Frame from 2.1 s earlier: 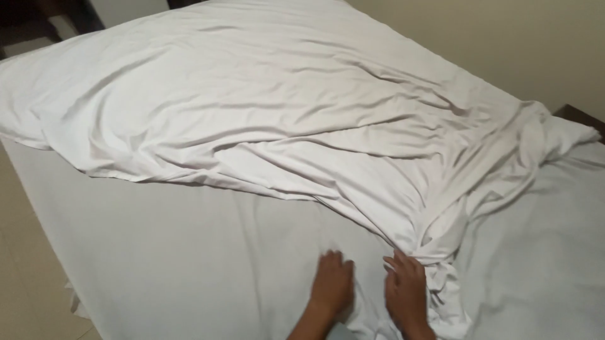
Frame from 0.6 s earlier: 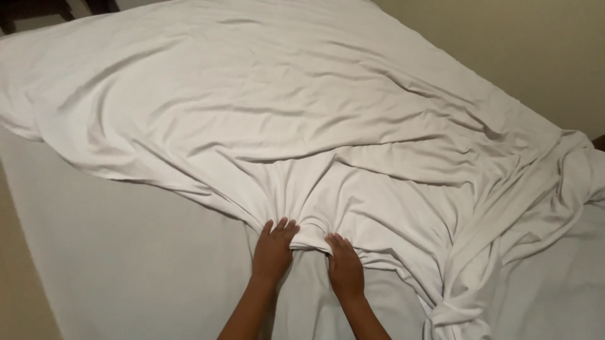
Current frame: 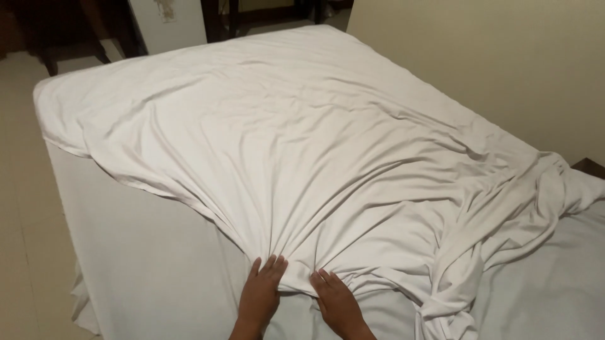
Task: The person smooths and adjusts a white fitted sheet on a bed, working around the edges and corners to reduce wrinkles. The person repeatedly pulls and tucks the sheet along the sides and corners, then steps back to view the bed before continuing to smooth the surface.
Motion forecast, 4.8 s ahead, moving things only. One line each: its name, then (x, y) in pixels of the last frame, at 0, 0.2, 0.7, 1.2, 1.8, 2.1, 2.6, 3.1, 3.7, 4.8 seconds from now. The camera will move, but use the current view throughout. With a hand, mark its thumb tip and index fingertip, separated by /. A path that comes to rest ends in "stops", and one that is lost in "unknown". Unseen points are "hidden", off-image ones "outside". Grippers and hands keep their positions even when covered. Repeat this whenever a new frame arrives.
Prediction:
white fitted sheet: (312, 151) (310, 150) (311, 141) (308, 144) (310, 150) (320, 149) (299, 149) (294, 143) (299, 149) (293, 153)
left hand: (270, 285)/(284, 263) (281, 292)/(284, 260) (334, 282)/(322, 243) (320, 275)/(322, 264) (302, 286)/(305, 279) (298, 296)/(302, 285) (266, 283)/(263, 257) (242, 236)/(213, 217) (241, 238)/(208, 220) (191, 264)/(176, 240)
right hand: (319, 296)/(312, 277) (334, 299)/(324, 274) (365, 282)/(363, 255) (371, 275)/(366, 267) (354, 299)/(352, 295) (352, 302)/(350, 299) (302, 264)/(303, 258) (260, 269)/(261, 245) (268, 275)/(251, 253) (240, 289)/(219, 268)

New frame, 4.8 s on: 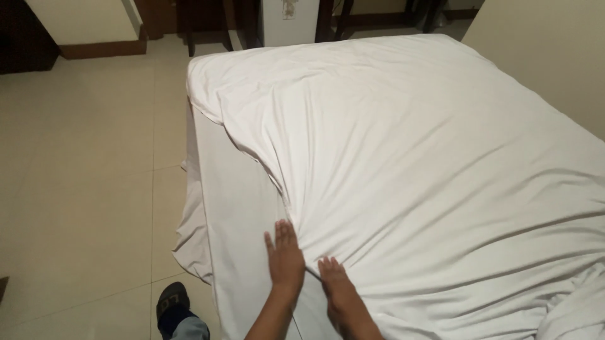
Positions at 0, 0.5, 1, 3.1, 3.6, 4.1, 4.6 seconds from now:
white fitted sheet: (416, 170) (415, 169) (412, 174) (425, 182) (428, 181) (423, 184) (431, 177)
left hand: (293, 247)/(286, 222) (274, 255)/(272, 229) (255, 268)/(247, 243) (395, 287)/(386, 292) (394, 293)/(385, 297) (389, 303)/(383, 303) (308, 227)/(283, 211)
right hand: (336, 286)/(322, 261) (320, 287)/(307, 265) (305, 293)/(296, 274) unknown

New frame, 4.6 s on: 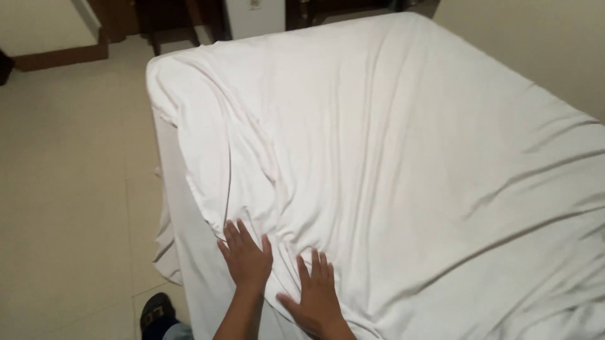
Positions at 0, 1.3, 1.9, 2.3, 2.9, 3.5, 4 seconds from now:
white fitted sheet: (388, 170) (373, 168) (369, 171) (374, 174) (348, 173) (357, 174) (368, 176)
left hand: (265, 236)/(237, 221) (245, 244)/(234, 233) (242, 253)/(226, 232) (217, 264)/(206, 239) (167, 297)/(157, 274) (309, 278)/(295, 249) (414, 293)/(415, 264)
right hand: (283, 291)/(300, 256) (274, 299)/(271, 271) (259, 303)/(262, 276) (243, 310)/(239, 287) outside/(194, 322) (329, 266)/(327, 251) (482, 309)/(485, 290)

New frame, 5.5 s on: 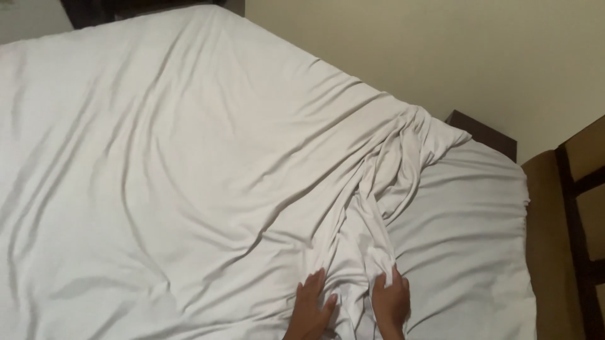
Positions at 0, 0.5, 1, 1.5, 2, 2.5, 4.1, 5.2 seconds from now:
white fitted sheet: (199, 175) (202, 191) (213, 184) (210, 181) (214, 184) (208, 182) (214, 187) (218, 185)
left hand: (336, 302)/(321, 272) outside/(341, 305) outside/(359, 321) unknown
right hand: (381, 275)/(394, 268) (382, 292)/(395, 270) (398, 328)/(418, 302) (424, 316)/(438, 300) (357, 286)/(356, 268) (366, 284)/(363, 275) (376, 329)/(373, 333) (414, 337)/(419, 326)

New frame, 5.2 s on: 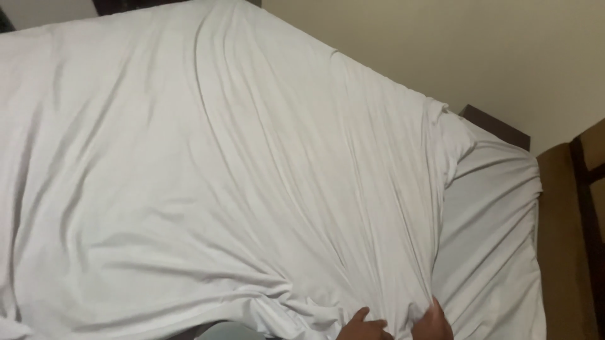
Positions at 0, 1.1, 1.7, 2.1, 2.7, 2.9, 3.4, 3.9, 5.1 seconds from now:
white fitted sheet: (232, 175) (239, 175) (242, 168) (248, 171) (245, 174) (244, 169) (218, 184) (215, 174) (112, 134)
left hand: outside/(389, 338) outside (398, 339)/(407, 323) (399, 336)/(404, 318) (398, 338)/(403, 321) (399, 339)/(397, 314) (312, 297)/(310, 265) (299, 289)/(281, 261) (124, 171)/(119, 151)

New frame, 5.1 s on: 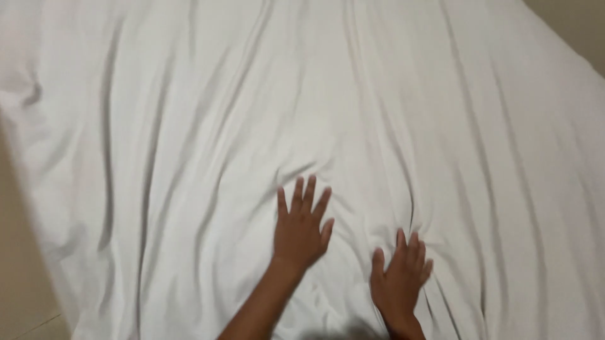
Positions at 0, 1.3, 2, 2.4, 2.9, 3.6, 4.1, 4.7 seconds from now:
white fitted sheet: (302, 151) (331, 145) (350, 157) (348, 159) (344, 155) (343, 196) (337, 197) (316, 211)
left hand: (333, 219)/(326, 188) (334, 193)/(338, 158) (330, 191)/(335, 159) (328, 189)/(333, 159) (333, 186)/(338, 153) (336, 182)/(340, 147) (304, 222)/(301, 187) (298, 300)/(303, 269)
right hand: (378, 252)/(401, 232) (382, 227)/(407, 207) (379, 225)/(403, 208) (378, 220)/(400, 203) (386, 215)/(407, 197) (366, 203)/(409, 180) (321, 226)/(356, 200) (336, 294)/(340, 275)

